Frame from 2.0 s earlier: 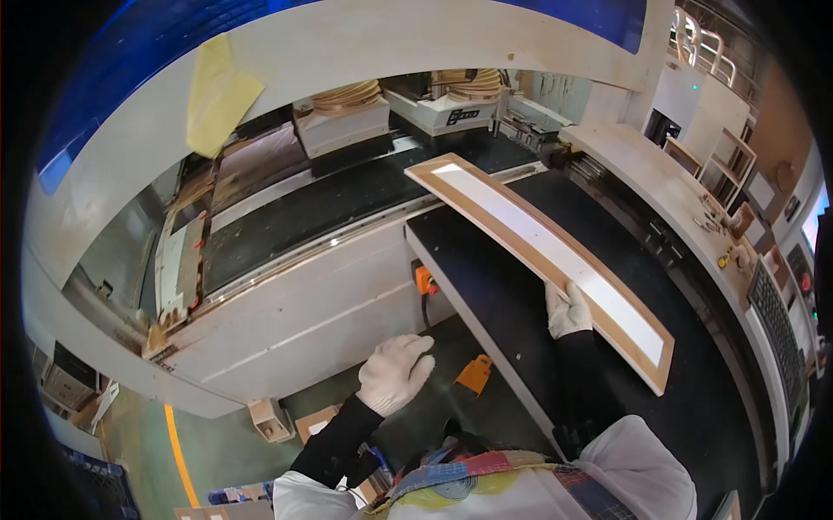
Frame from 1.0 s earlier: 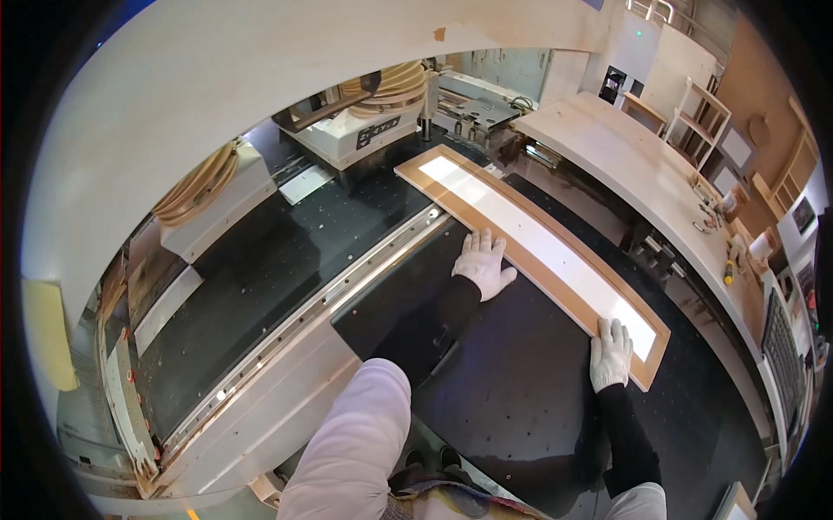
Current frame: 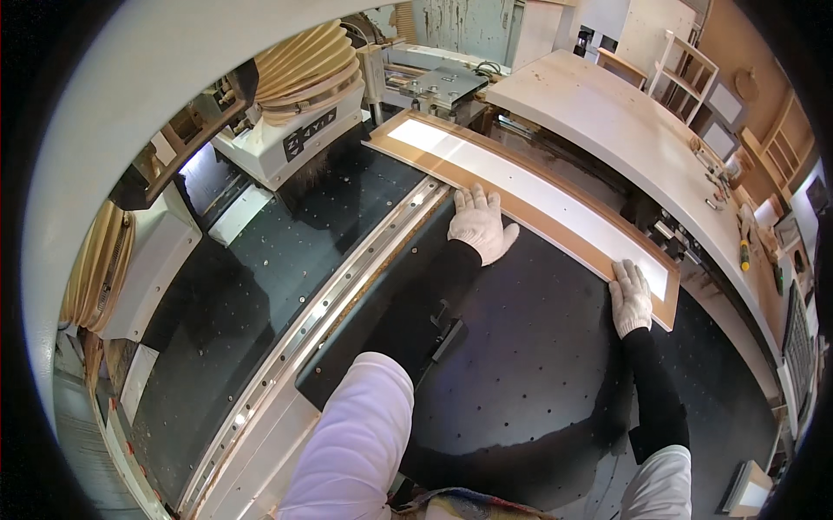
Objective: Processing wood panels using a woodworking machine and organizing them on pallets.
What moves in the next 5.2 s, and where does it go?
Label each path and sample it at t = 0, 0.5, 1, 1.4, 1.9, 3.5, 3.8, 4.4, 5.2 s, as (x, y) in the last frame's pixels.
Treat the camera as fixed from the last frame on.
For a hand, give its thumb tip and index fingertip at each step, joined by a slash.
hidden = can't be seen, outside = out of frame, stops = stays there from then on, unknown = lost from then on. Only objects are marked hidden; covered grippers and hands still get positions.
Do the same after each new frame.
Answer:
long wooden panel with white center strip: (536, 195) (536, 196) (547, 200) (561, 210) (583, 231) hidden hidden hidden hidden
left hand: (512, 225)/(488, 191) (509, 224)/(485, 190) (501, 224)/(478, 189) (501, 224)/(478, 189) (486, 270)/(475, 233) outside outside unknown
right hand: (615, 285)/(618, 264) (612, 285)/(615, 263) (604, 281)/(610, 262) (605, 284)/(611, 265) (575, 315)/(572, 310) outside outside outside unknown

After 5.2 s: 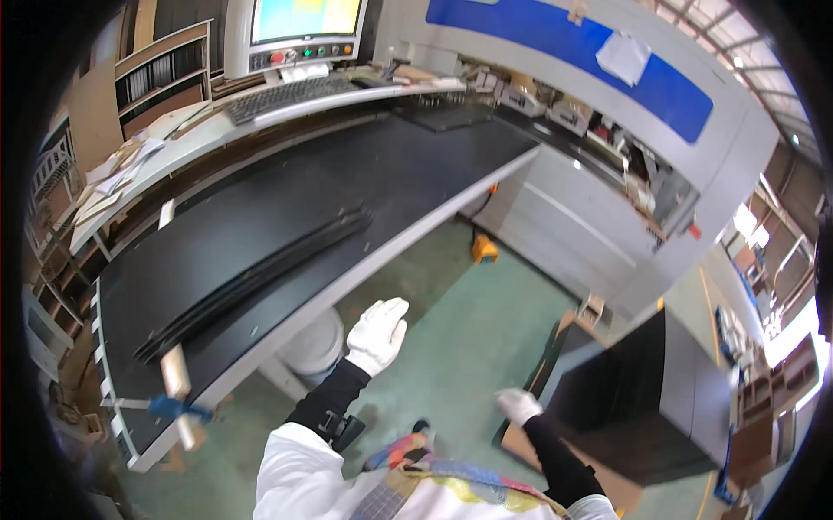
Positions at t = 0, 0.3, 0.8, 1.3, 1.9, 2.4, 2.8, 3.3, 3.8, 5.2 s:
black panel with drilled holes: (442, 114) (442, 114) (442, 114) (432, 110) (432, 111) (440, 117) (449, 145) (423, 170) (326, 201) hidden
left hand: (380, 331)/(381, 313) (405, 237)/(400, 220) (406, 243)/(394, 229) (403, 253)/(388, 234) (404, 246)/(386, 235) (405, 245)/(387, 233) (430, 233)/(428, 243) (412, 216)/(404, 240) (249, 257)/(237, 271) (534, 293)/(538, 291)
right hand: (486, 401)/(484, 398) (484, 271)/(481, 264) (435, 146)/(433, 132) (424, 140)/(425, 137) (420, 138)/(420, 136) (435, 151)/(436, 150) (454, 165)/(445, 163) (444, 141)/(446, 143) (387, 169)/(395, 177) (540, 387)/(540, 392)

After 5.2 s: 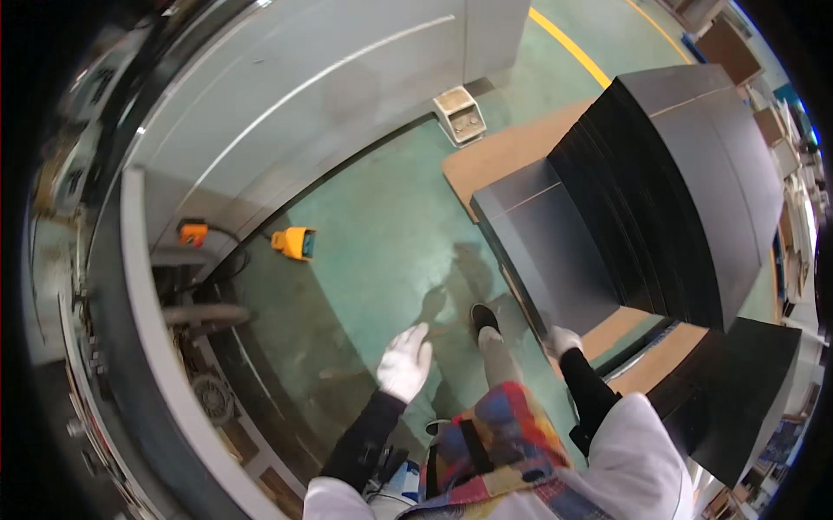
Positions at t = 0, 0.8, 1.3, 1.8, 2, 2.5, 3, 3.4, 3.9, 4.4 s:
plain black panel: (547, 247) (548, 232) (559, 256) (565, 249) (543, 250) (258, 255) (161, 301) (99, 329) (82, 297) (84, 293)
left hand: (443, 341)/(439, 322) (476, 217)/(466, 213) (478, 204)/(474, 212) (479, 183)/(479, 188) (443, 195)/(435, 209) (169, 362)/(184, 363) (193, 427)/(175, 428) (160, 388)/(149, 397) (123, 342)/(119, 357) (119, 333)/(114, 348)
right hand: (559, 341)/(563, 339) (586, 354)/(580, 369) (604, 379)/(608, 378) (626, 350)/(619, 350) (613, 347)/(602, 353) (487, 127)/(484, 141) (200, 109)/(214, 100) (144, 276)/(129, 269) (117, 264)/(108, 264) (116, 256)/(108, 255)

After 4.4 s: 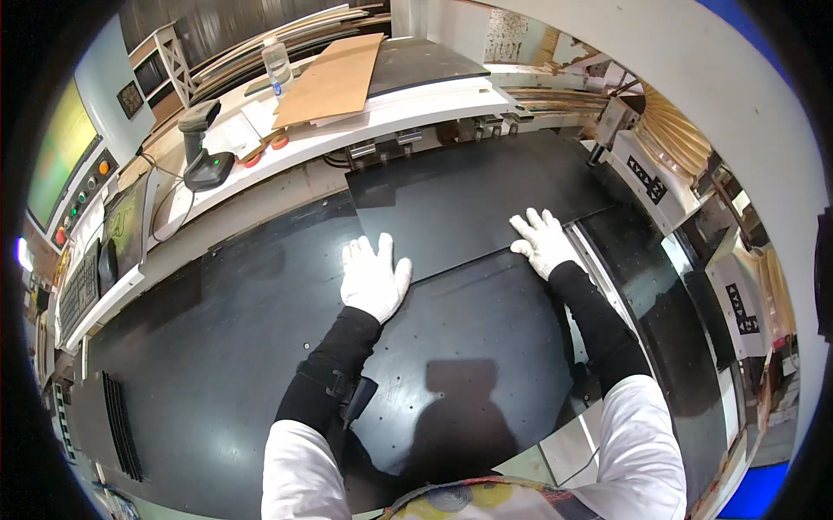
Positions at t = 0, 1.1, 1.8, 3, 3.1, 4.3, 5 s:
plain black panel: (479, 201) (471, 199) (478, 205) (544, 196) (544, 196) hidden hidden
left hand: (402, 263)/(381, 235) (420, 257)/(396, 229) (425, 253)/(401, 228) (430, 441)/(423, 413) (428, 443)/(421, 417) outside outside
right hand: (513, 245)/(516, 219) (528, 243)/(530, 215) (531, 241)/(534, 217) (528, 342)/(537, 319) (527, 342)/(536, 319) outside (109, 477)/(109, 468)

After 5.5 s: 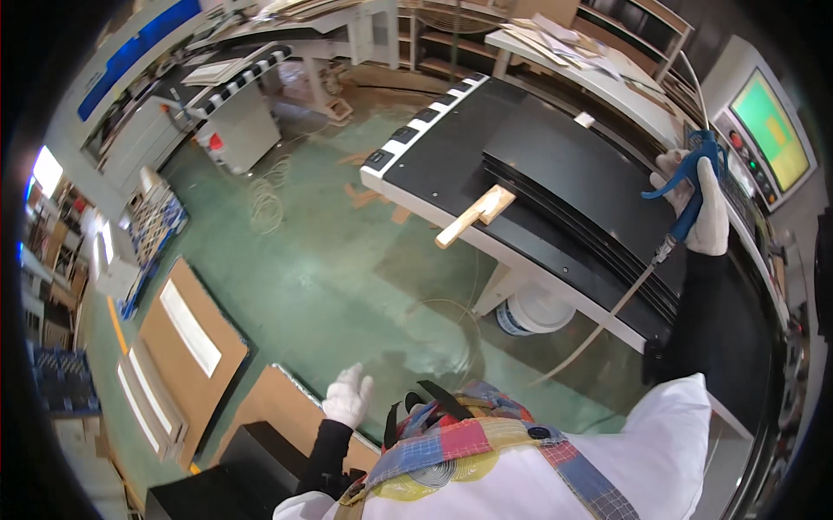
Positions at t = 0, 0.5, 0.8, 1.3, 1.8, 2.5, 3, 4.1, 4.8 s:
blue air blow gun: (696, 169) (582, 141) (600, 94) (638, 119) (660, 183) (678, 233) (719, 224) (690, 241) (456, 220)
left hand: (370, 381)/(360, 367) (521, 291)/(531, 264) (558, 240)/(563, 205) (546, 234)/(561, 203) (547, 230)/(562, 199) (544, 230)/(559, 197) (532, 232)/(547, 200) (532, 250)/(536, 219) (531, 280)/(535, 269)
right hand: (698, 157)/(673, 152) (585, 157)/(614, 177) (593, 111)/(616, 131) (630, 137)/(648, 152) (657, 207)/(682, 225) (668, 256)/(690, 278) (710, 235)/(722, 256) (681, 250)/(686, 273) (532, 227)/(532, 208)

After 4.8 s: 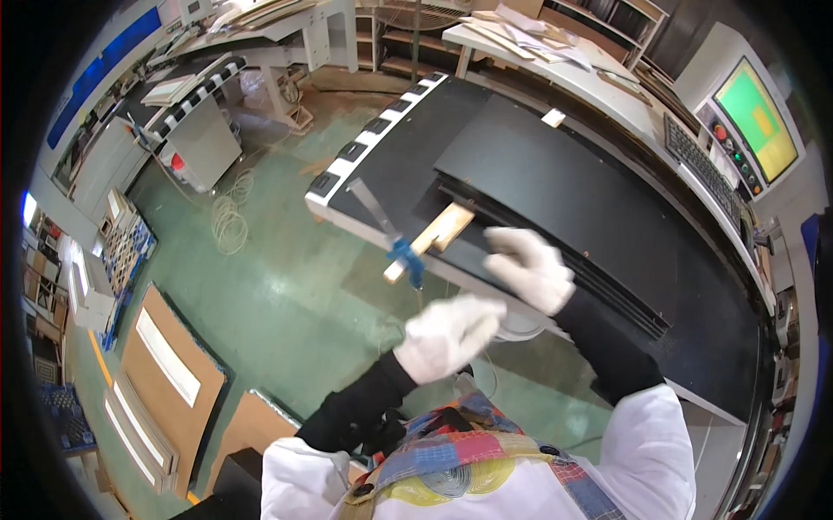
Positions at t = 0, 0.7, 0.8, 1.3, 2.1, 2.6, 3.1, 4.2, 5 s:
stack of black panels: (566, 208) (565, 222) (569, 221) (601, 197) (658, 239) (632, 228) (480, 274) (302, 507) (284, 497)
left hand: (494, 325)/(498, 311) (498, 119)/(482, 141) (503, 120)/(484, 143) (543, 99)/(513, 113) (595, 171)/(582, 147) (573, 193)/(555, 153) (392, 287)/(364, 278) outside outside
right hand: (494, 262)/(495, 237) (666, 276)/(662, 300) (667, 275)/(662, 298) (705, 282)/(689, 288) (742, 353)/(736, 336) (741, 280)/(734, 264) (635, 166)/(614, 154) (197, 446)/(210, 414) (218, 441)/(216, 426)

